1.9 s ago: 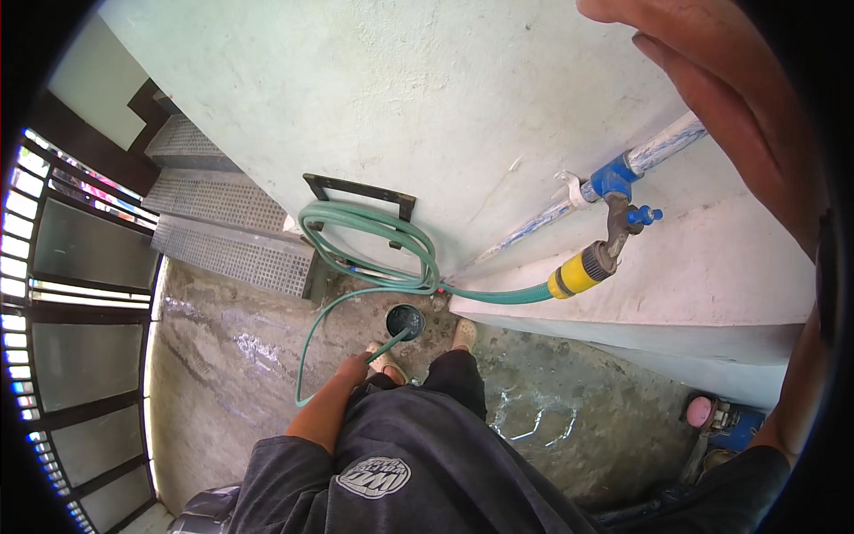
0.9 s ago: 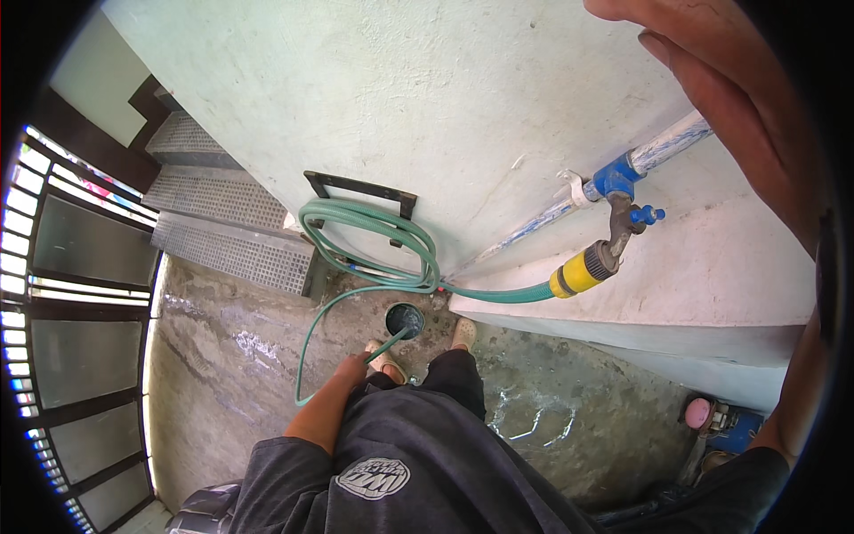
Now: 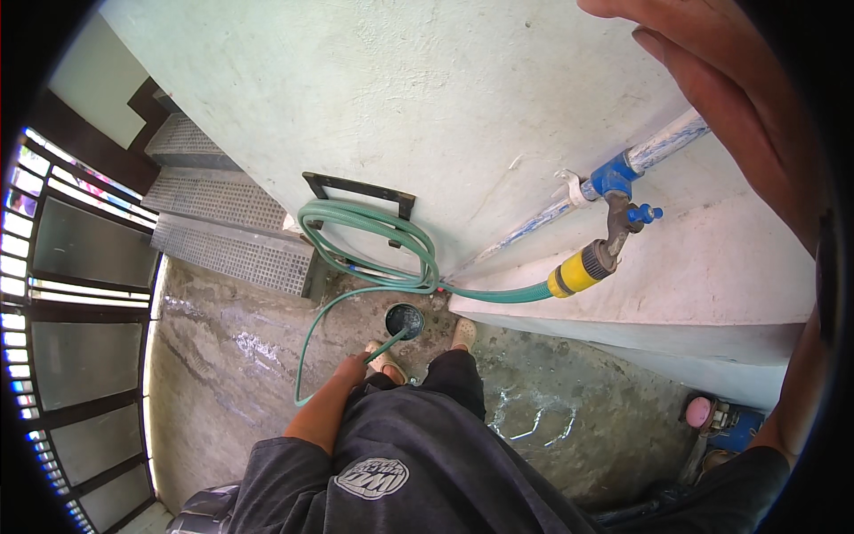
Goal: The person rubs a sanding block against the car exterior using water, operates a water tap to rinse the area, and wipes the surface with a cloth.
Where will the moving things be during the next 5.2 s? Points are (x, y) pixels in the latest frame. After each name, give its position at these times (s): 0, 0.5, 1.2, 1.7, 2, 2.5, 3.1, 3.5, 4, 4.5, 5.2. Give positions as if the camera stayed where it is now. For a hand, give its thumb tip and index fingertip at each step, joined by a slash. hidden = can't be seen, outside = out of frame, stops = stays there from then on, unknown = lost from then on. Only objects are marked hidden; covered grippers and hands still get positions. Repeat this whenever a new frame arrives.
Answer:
blue tap handle: (645, 214) (645, 214) (645, 214) (616, 200) (607, 183) (614, 187) (635, 202) (631, 196) (626, 192) (626, 194) (640, 205)

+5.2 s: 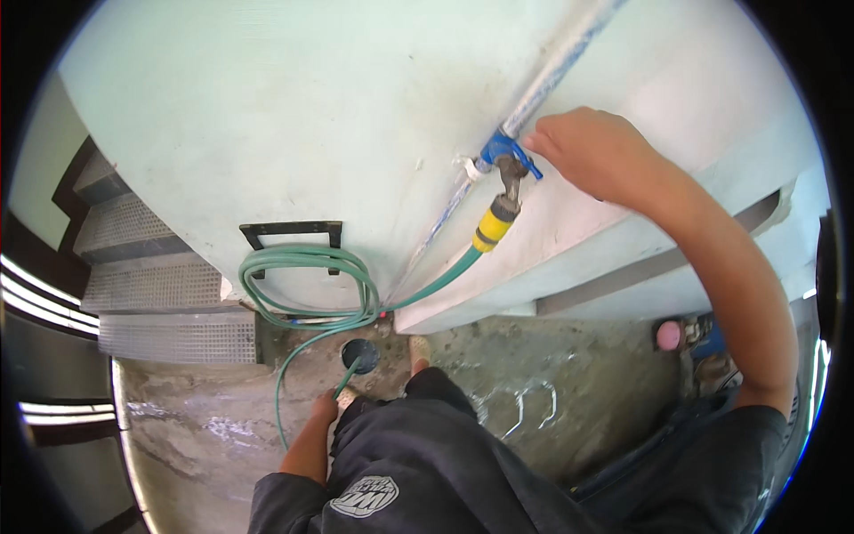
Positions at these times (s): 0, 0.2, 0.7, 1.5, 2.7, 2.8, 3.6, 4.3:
green garden hose: (311, 302) (315, 302) (315, 305) (314, 307) (343, 312) (345, 313) (321, 297) (322, 295)
blue tap handle: (527, 162) (535, 170) (536, 173) (525, 162) (507, 150) (507, 150) (507, 150) (524, 168)
left hand: (335, 402)/(335, 389) (340, 404)/(339, 391) (347, 405)/(344, 394) (343, 407)/(346, 392) (310, 385)/(319, 370) (310, 385)/(318, 370) (317, 381)/(326, 369) (315, 382)/(328, 374)
right hand: (533, 152)/(558, 167) (566, 160)/(547, 145) (547, 178)/(548, 157) (525, 181)/(546, 157) (477, 488)/(478, 491) (471, 497)/(471, 501) (532, 316)/(549, 297) (527, 185)/(542, 167)

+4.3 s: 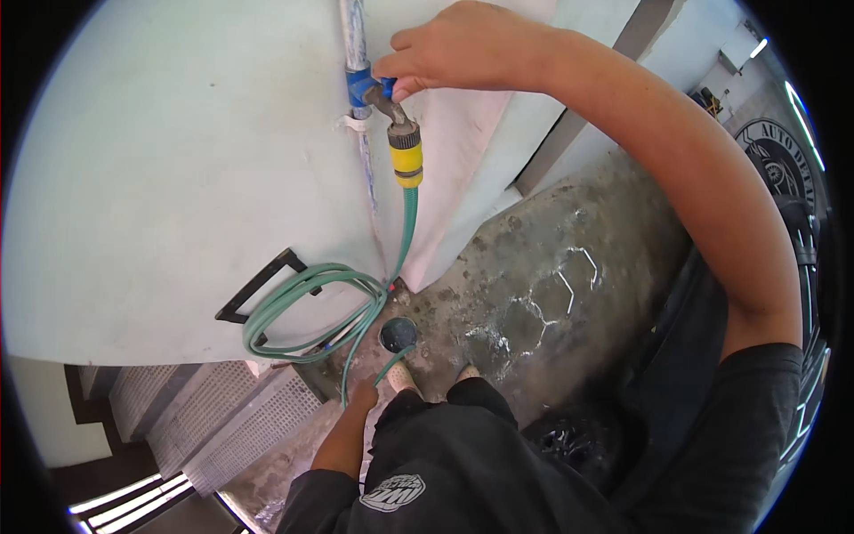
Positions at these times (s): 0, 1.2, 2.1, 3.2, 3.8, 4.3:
bunch of keys with black fob: hidden hidden hidden (461, 366) (459, 284) (457, 284)
left hand: (373, 387)/(379, 373) (360, 384)/(360, 368) (341, 428)/(330, 418) (289, 336)/(282, 322) (456, 295)/(459, 278) (454, 297)/(458, 268)
right hand: (403, 99)/(408, 72) (418, 251)/(401, 218) (365, 374)/(364, 363) (444, 344)/(443, 348) (472, 290)/(466, 258) (476, 290)/(477, 267)

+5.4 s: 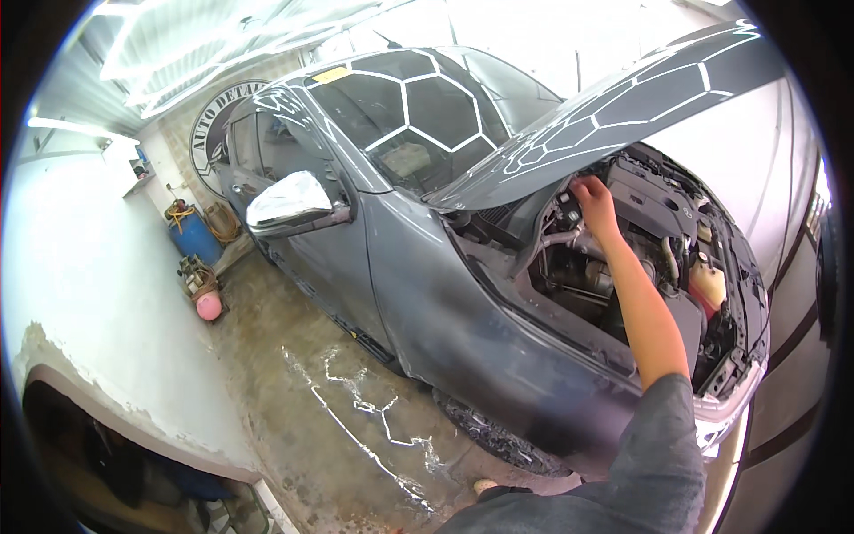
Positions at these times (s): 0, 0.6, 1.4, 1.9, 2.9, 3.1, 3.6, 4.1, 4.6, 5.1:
small dark green bucket: outside outside outside outside outside outside outside outside (332, 480) (316, 433)
left hand: outside/(405, 529) outside outside outside outside outside outside outside (321, 480)/(330, 485) (308, 428)/(312, 435)
right hand: (574, 182)/(571, 183) (522, 202)/(525, 202) (550, 216)/(550, 213) unknown

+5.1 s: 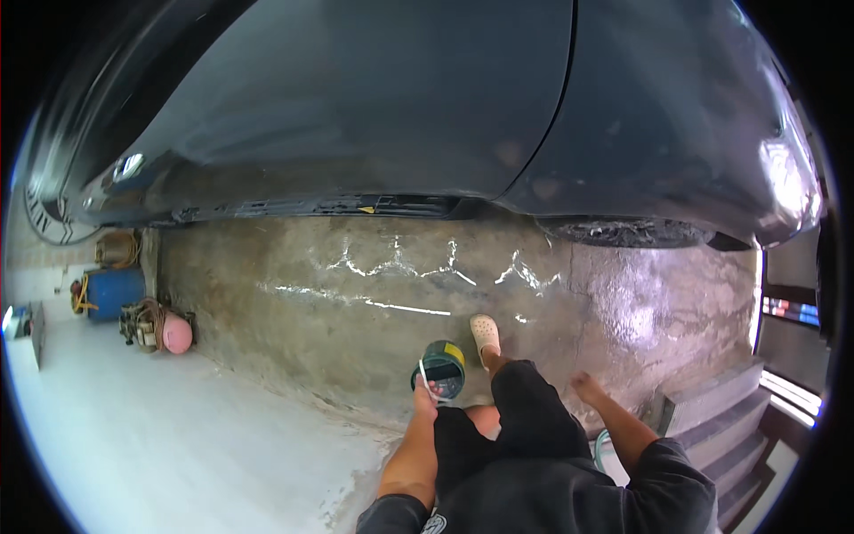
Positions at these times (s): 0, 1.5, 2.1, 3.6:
small dark green bucket: (439, 371) (419, 262) stops
black sanding block: (442, 372) (430, 256) (420, 224) (419, 222)
left hand: (425, 375)/(437, 377) (409, 256)/(406, 244) (436, 262)/(437, 246) (436, 252)/(437, 239)
right hand: (583, 389)/(582, 384) (420, 265)/(426, 251) (418, 247)/(423, 242) (421, 247)/(425, 237)

